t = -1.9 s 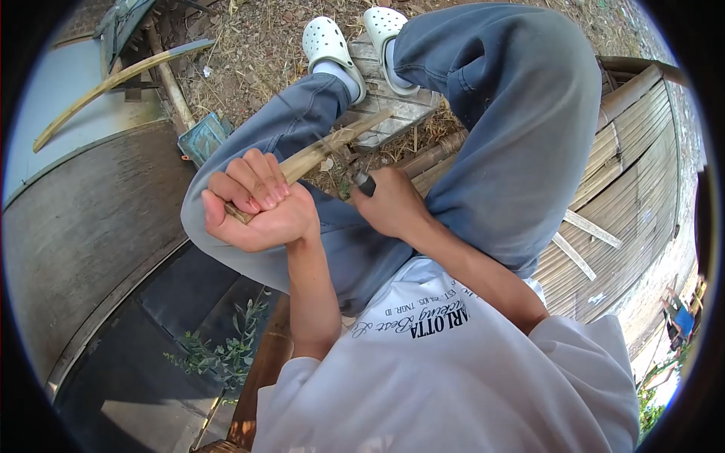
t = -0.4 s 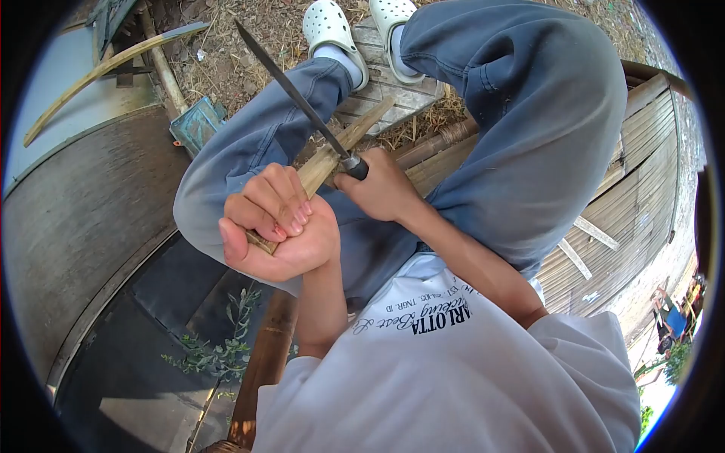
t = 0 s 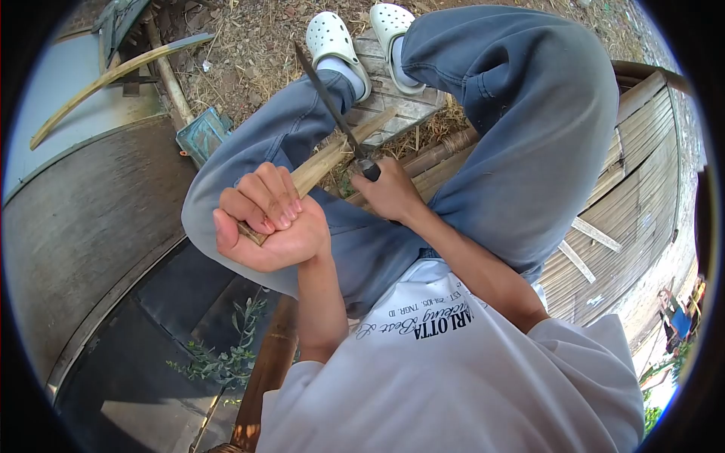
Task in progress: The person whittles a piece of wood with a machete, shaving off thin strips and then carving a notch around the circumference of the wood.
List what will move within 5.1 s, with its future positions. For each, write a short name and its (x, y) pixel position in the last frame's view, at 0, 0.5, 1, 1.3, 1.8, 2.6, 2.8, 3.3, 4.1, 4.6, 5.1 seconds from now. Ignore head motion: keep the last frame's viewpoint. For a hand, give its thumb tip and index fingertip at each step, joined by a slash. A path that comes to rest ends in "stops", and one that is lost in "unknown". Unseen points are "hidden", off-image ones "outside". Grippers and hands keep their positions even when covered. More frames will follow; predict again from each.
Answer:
black-handled machete: (339, 119) (339, 115) (331, 114) (331, 111) (316, 124) (344, 113) (339, 114) (326, 114) (349, 138) (357, 147) (353, 127)
left hand: (207, 212)/(256, 226) (204, 221)/(260, 231) (210, 221)/(265, 232) (218, 224)/(269, 235) (211, 230)/(260, 242) (210, 224)/(265, 234) (202, 214)/(255, 225) (212, 219)/(265, 231) (223, 229)/(278, 237) (209, 220)/(262, 232) (211, 207)/(265, 219)
right hand: (355, 176)/(364, 180) (349, 168)/(362, 178) (350, 170)/(366, 182) (348, 166)/(362, 177) (341, 179)/(347, 177) (354, 164)/(369, 176) (353, 164)/(368, 173) (345, 166)/(360, 174) (365, 170)/(371, 168) (366, 178)/(376, 182) (364, 166)/(374, 171)

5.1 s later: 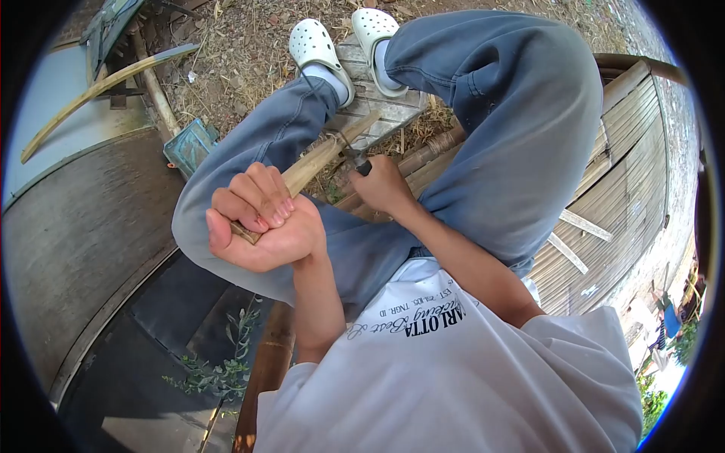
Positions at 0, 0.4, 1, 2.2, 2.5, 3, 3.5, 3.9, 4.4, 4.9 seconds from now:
flat wooden stick: (309, 166) (294, 169) (311, 157) (297, 171) stops
black-handled machete: (338, 131) (338, 142) (316, 112) (288, 127) (309, 120) (314, 118) (315, 116) (308, 121) (327, 113) (328, 113)
left hand: (200, 214)/(253, 223) (179, 220)/(223, 228) (200, 194)/(256, 213) (187, 221)/(238, 232) (195, 220)/(240, 232) (195, 217)/(246, 229) (195, 222)/(244, 230) (186, 229)/(230, 237) (193, 221)/(242, 233) (192, 225)/(241, 235)
right hand: (349, 170)/(360, 174) (351, 169)/(361, 174) (341, 167)/(357, 176) (313, 172)/(327, 180) (319, 177)/(331, 183) (327, 173)/(337, 174) (331, 164)/(343, 171) (327, 166)/(341, 172) (338, 158)/(348, 163) (337, 157)/(346, 160)

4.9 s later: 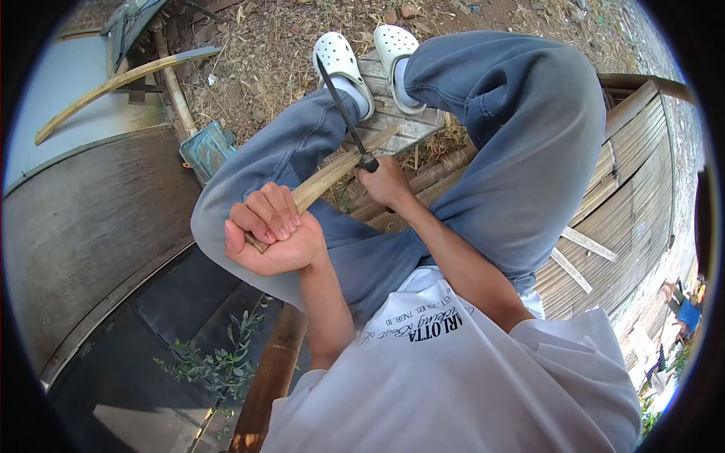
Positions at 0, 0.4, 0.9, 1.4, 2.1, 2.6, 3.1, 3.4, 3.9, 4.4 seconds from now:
flat wooden stick: (325, 179) (326, 176) (327, 174) (326, 169) (324, 162) (333, 161) (336, 162) (333, 167) (345, 166) (335, 170)
black-handled machete: (350, 126) (331, 126) (348, 130) (378, 135) (328, 136) (360, 124) (358, 127) (359, 129) (354, 126) (341, 132)
right hand: (356, 169)/(365, 172) (349, 175)/(357, 180) (358, 175)/(366, 181) (377, 174)/(384, 183) (353, 187)/(363, 193) (354, 171)/(361, 180) (353, 176)/(361, 184) (353, 173)/(361, 182) (353, 180)/(360, 187) (344, 193)/(353, 201)

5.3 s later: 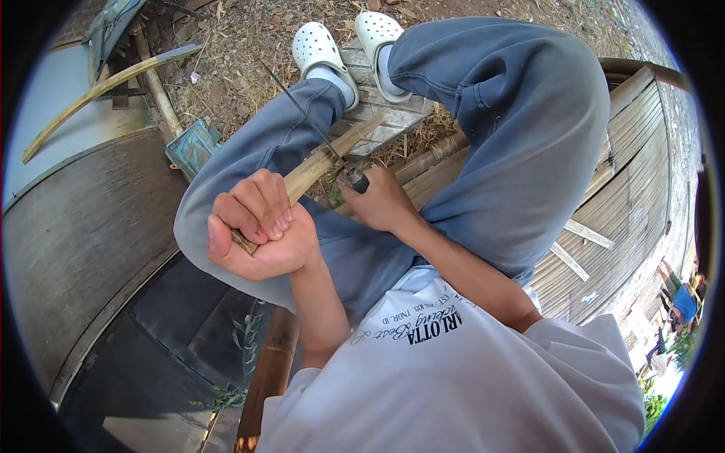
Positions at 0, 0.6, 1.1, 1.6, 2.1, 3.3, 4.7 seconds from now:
flat wooden stick: (312, 170) (317, 179) (300, 183) (297, 177) (298, 182) (298, 171) (338, 19)
black-handled machete: (322, 137) (352, 116) (345, 121) (350, 120) (362, 120) (355, 134) outside
left hand: (198, 220)/(250, 234) (206, 224)/(260, 235) (196, 240)/(245, 248) (192, 233)/(240, 242) (202, 239)/(255, 249) (191, 214)/(242, 226) (369, 364)/(352, 335)
right hand: (350, 186)/(359, 190) (354, 156)/(364, 167) (345, 154)/(352, 160) (347, 156)/(350, 163) (347, 153)/(351, 161) (355, 172)/(364, 183) outside

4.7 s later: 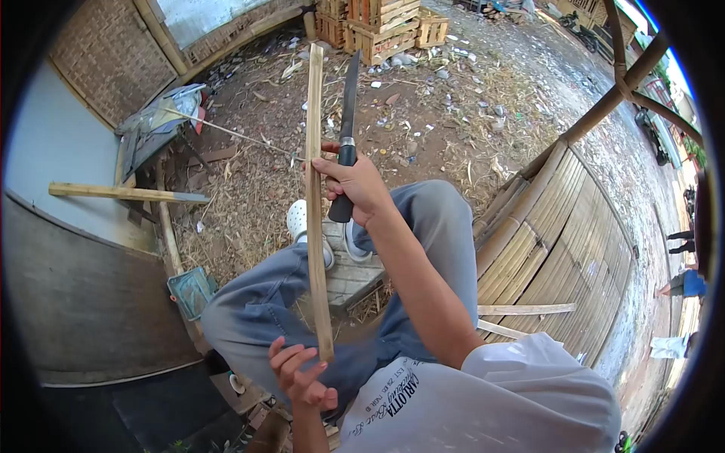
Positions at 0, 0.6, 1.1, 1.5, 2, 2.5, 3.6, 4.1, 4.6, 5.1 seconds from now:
flat wooden stick: (315, 204) (277, 248) (308, 284) (303, 278) (297, 285) (292, 291) (298, 289) (298, 288) (294, 281) (300, 281)
black-handled machete: (347, 136) (319, 205) (322, 270) (307, 274) (320, 269) (303, 272) (317, 272) (327, 277) (321, 273) (304, 282)
left hand: (337, 387)/(324, 367) (220, 239)/(264, 242) (249, 287)/(273, 301) (260, 303)/(274, 311) unknown
right hand: (317, 158)/(324, 147) (314, 253)/(315, 245) (327, 304)/(331, 303) (314, 307)/(322, 313) (319, 300)/(325, 307) (312, 304)/(322, 311) (320, 302)/(328, 308) (329, 303)/(338, 307) (326, 295)/(339, 291) (328, 317)/(333, 305)

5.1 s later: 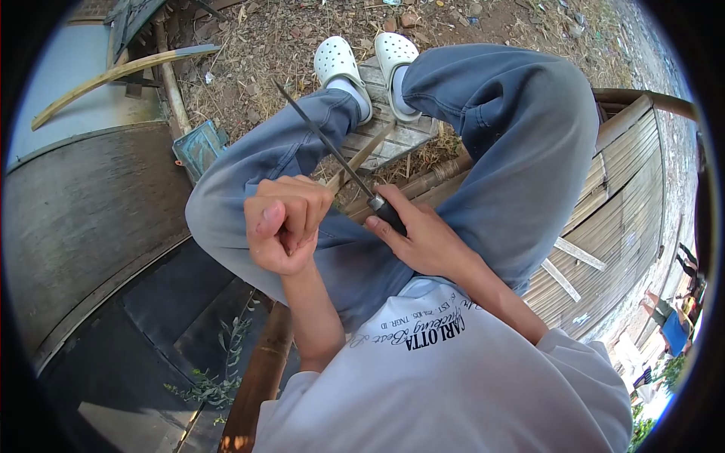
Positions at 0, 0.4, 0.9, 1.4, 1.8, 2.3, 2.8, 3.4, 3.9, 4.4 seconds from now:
flat wooden stick: (343, 176) (355, 188) (336, 172) (320, 166) (313, 159) (313, 162) (318, 170) (326, 172) stops
black-handled machete: (340, 159) (370, 159) (344, 139) (354, 130) (357, 121) (358, 135) (329, 132) (334, 136) (335, 132) (359, 143)
left hand: (268, 197)/(286, 235) (313, 237)/(304, 258) (231, 180)/(274, 220) (211, 182)/(252, 203) (200, 172)/(243, 182) (198, 186)/(241, 194) (210, 190)/(256, 208) (215, 186)/(264, 200) (219, 187)/(264, 210) (228, 186)/(271, 214)
right hand: (373, 219)/(380, 197) (385, 189)/(397, 196) (363, 179)/(371, 186) (353, 175)/(361, 182) (356, 163)/(364, 173) (361, 169)/(368, 172) (347, 182)/(354, 184) (352, 185)/(361, 187) (349, 184)/(356, 189) (368, 187)/(377, 194)

